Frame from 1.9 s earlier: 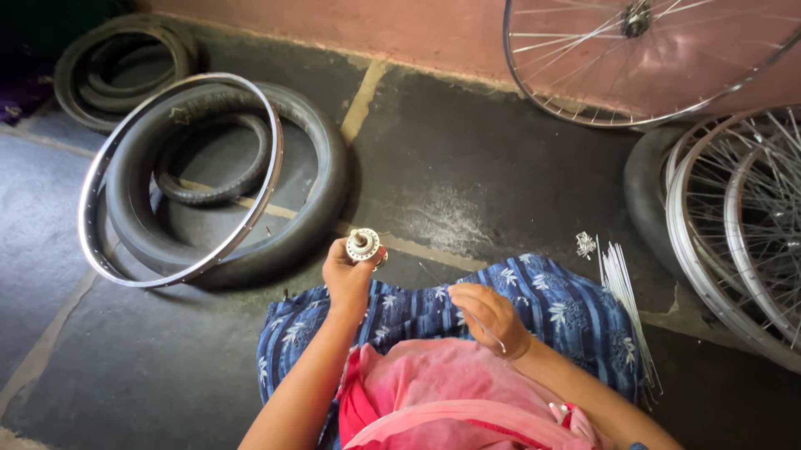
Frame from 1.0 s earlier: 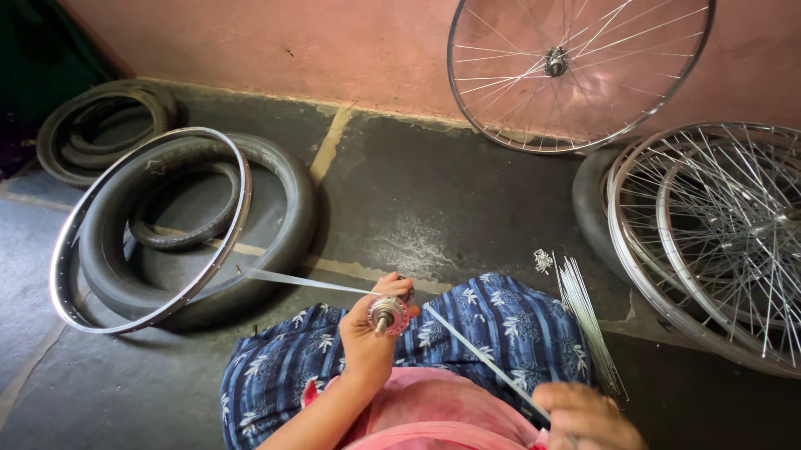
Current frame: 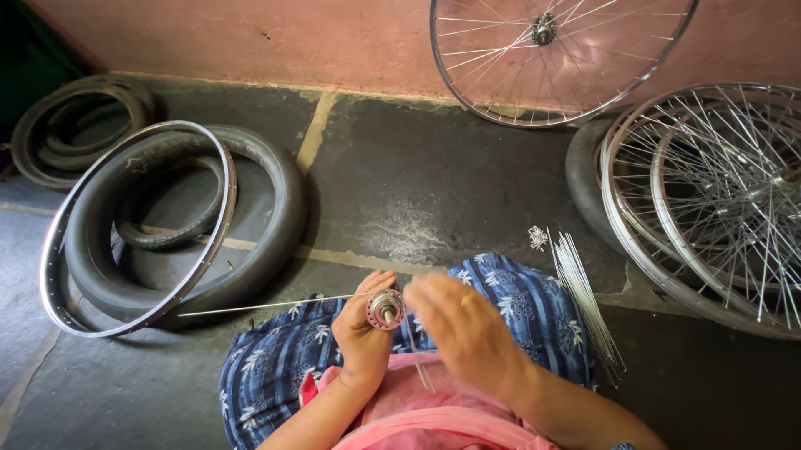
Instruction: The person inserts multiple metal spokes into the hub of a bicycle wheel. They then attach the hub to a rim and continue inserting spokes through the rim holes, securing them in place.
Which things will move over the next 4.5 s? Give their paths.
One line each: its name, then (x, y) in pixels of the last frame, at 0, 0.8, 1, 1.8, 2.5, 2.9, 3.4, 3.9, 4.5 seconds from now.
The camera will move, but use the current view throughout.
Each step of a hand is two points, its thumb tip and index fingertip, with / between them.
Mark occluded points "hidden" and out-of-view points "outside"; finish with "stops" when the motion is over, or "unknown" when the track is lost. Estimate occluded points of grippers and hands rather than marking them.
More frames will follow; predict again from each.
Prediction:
metal wheel hub: (386, 309) (324, 273) (329, 269) (334, 274) (315, 292) (308, 295) (320, 293) (348, 294) (326, 278)
metal spoke: (278, 304) hidden hidden (232, 320) (221, 313) (208, 329) (202, 338) (214, 339) hidden
metal spoke: (416, 350) hidden hidden (281, 215) (241, 268) (221, 280) (201, 279) (210, 283) hidden
metal spoke: hidden (585, 279) (588, 280) (545, 219) (407, 275) (400, 336) (373, 330) (337, 261) hidden
left hand: (404, 301)/(391, 283) (328, 252)/(332, 263) (326, 252)/(337, 259) (349, 272)/(331, 245) (329, 287)/(315, 264) (320, 291)/(306, 264) (331, 287)/(313, 260) (356, 286)/(344, 259) (335, 273)/(336, 272)
right hand: (429, 323)/(415, 298) (587, 324)/(599, 323) (589, 326)/(603, 331) (559, 278)/(564, 255) (479, 376)/(472, 347) (465, 405)/(455, 389) (422, 387)/(424, 382) (405, 299)/(406, 252) (587, 331)/(607, 328)

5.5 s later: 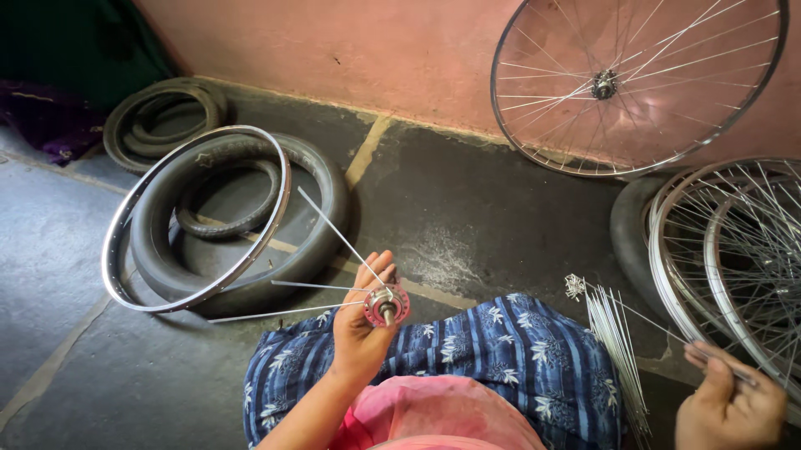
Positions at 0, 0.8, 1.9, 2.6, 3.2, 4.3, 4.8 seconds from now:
metal wheel hub: (387, 305) (378, 313) (377, 317) (405, 369) (390, 319) (361, 315) (360, 314)
metal spoke: (342, 238) (297, 245) hidden hidden hidden hidden hidden
metal spoke: hidden hidden (635, 349) (646, 349) (645, 302) (456, 378) (453, 378)
left hand: (407, 313)/(397, 276) (394, 323)/(376, 277) (380, 297)/(388, 307) (395, 395)/(413, 381) (398, 336)/(417, 305) (374, 311)/(360, 279) (381, 311)/(359, 279)

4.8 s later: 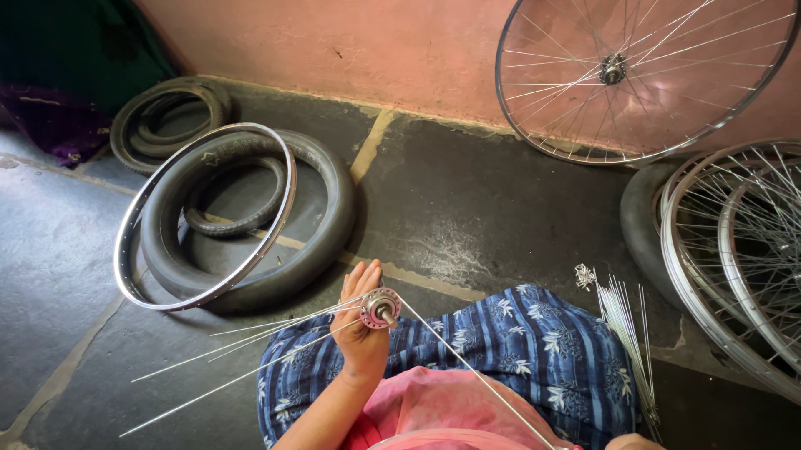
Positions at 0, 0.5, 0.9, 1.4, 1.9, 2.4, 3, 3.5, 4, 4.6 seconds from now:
metal wheel hub: (380, 307) (384, 310) (386, 309) (409, 318) (401, 298) (396, 282) (407, 280) (409, 284) (416, 294) (429, 301)
metal spoke: (477, 370) (474, 369) (475, 372) (421, 299) hidden hidden hidden hidden hidden hidden
metal spoke: hidden hidden hidden hidden hidden hidden (648, 350) (628, 319) (557, 368) (494, 323)
left hand: (401, 304)/(378, 272) (408, 310)/(382, 274) (407, 309)/(385, 274) (417, 315)/(409, 282) (412, 299)/(404, 267) (423, 299)/(405, 251) (430, 299)/(421, 276) (436, 306)/(410, 255) (437, 313)/(416, 265) (449, 322)/(427, 270)

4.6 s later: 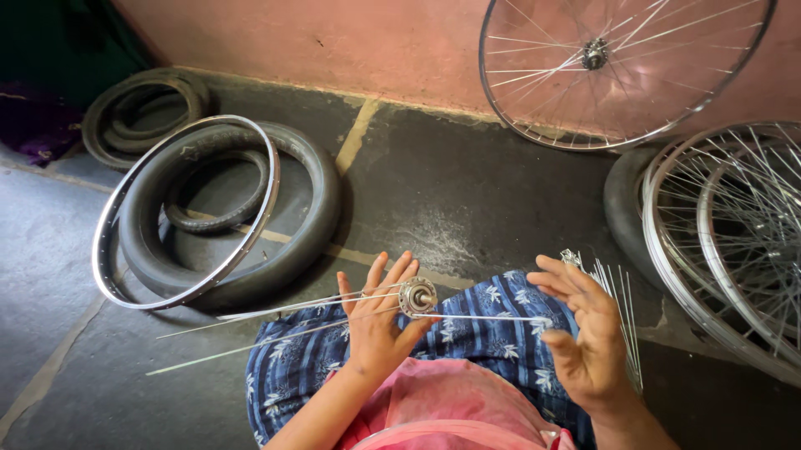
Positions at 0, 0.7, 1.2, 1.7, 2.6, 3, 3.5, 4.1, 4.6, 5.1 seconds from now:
metal wheel hub: (417, 297) (402, 278) (403, 278) (407, 286) (409, 294) (405, 289) (389, 271) (388, 276) (390, 280) (389, 287)
metal spoke: hidden hidden (635, 330) (618, 303) (512, 317) hidden hidden hidden hidden hidden
metal spoke: hidden hidden hidden hidden hidden hidden hidden (628, 326) (661, 294) (558, 352)
left hand: (437, 317)/(413, 266) (428, 300)/(401, 248) (427, 307)/(416, 254) (433, 309)/(416, 257) (431, 320)/(414, 265) (431, 326)/(412, 259) (417, 298)/(404, 246) (419, 304)/(411, 253) (420, 306)/(411, 255) (414, 303)/(405, 257)
right hand: (562, 331)/(582, 279) (627, 370)/(645, 381) (671, 354)/(675, 365) (754, 366)/(735, 360) (671, 320)/(660, 314) (537, 294)/(539, 245) (618, 362)/(642, 364) (657, 364)/(667, 375) (768, 353)/(762, 348) (747, 372)/(729, 355)

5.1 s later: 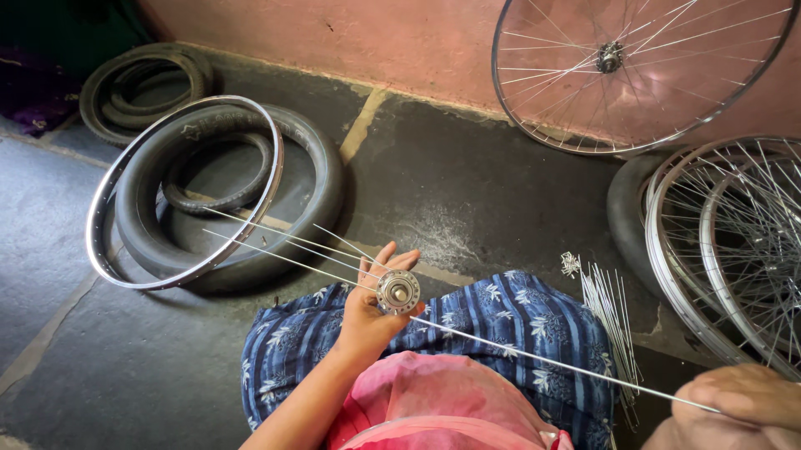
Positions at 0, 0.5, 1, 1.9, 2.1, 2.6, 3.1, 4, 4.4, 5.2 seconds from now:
metal wheel hub: (398, 292) (401, 293) (413, 294) (395, 290) (393, 290) (396, 291) (392, 296) (395, 295) (412, 283) (424, 294)
metal spoke: (563, 364) (550, 345) (481, 288) hidden hidden hidden hidden hidden hidden hidden
metal spoke: hidden hidden hidden hidden (626, 348) (686, 299) (553, 357) hidden hidden hidden
left hand: (424, 310)/(416, 262) (402, 312)/(418, 264) (399, 318)/(427, 261) (396, 305)/(416, 260) (392, 310)/(413, 259) (394, 310)/(414, 262) (388, 302)/(407, 262) (385, 302)/(410, 260) (402, 299)/(413, 246) (435, 330)/(413, 264)
right hand: (758, 397)/(740, 378) (737, 392)/(714, 369) (514, 301)/(520, 259) (628, 380)/(642, 390) (639, 379)/(648, 390) (783, 378)/(771, 366) (732, 425)/(706, 403) (479, 301)/(484, 260) (416, 339)/(405, 319) (457, 297)/(449, 303)

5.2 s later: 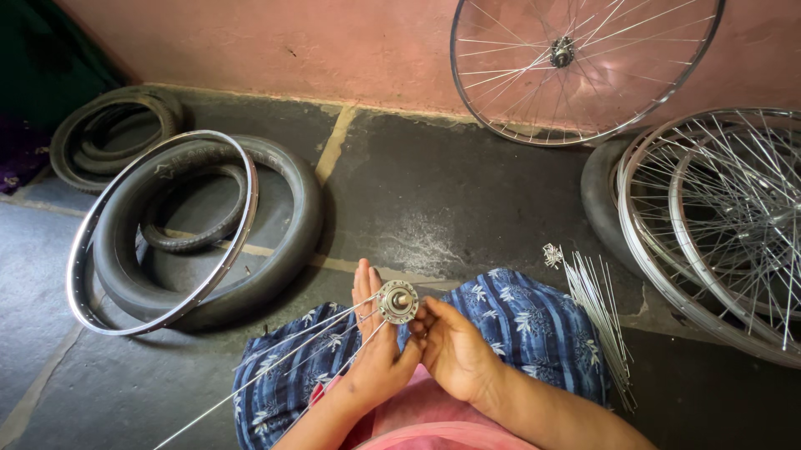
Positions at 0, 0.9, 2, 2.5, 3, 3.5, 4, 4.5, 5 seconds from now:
metal wheel hub: (398, 302) (477, 267) hidden hidden (580, 326) (609, 342) (615, 353) (629, 364) (623, 360)
bare silver wheel rim: (161, 233) (161, 233) (133, 209) (112, 203) (60, 140) (113, 149) (182, 124) (255, 123) (368, 171)
left hand: (412, 337)/(381, 274) (402, 359)/(426, 329) (141, 266)/(151, 272) (120, 255)/(108, 263) (110, 231)/(62, 228) (171, 239)/(130, 225) (174, 127)/(152, 110) (242, 213)/(230, 214) (349, 259)/(339, 251)
right hand: (432, 302)/(425, 308) (498, 247)/(495, 239) unknown

